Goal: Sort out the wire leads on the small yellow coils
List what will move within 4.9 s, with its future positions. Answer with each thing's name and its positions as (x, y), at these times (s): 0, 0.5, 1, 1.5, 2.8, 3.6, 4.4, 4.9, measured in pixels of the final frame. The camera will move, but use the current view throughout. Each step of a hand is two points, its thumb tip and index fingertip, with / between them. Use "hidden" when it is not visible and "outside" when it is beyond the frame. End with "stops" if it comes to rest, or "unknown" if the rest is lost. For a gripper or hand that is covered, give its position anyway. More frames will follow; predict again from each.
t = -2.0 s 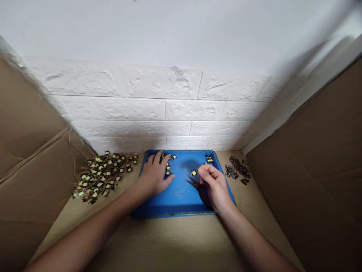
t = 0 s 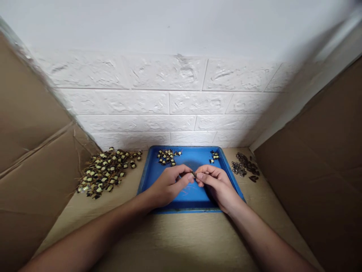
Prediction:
right hand: (197, 174)/(196, 177) (197, 176)/(197, 179) (197, 173)/(197, 178) (203, 168)/(203, 172) (197, 172)/(195, 173) (197, 172)/(196, 174) (200, 172)/(196, 171) (203, 167)/(203, 174)

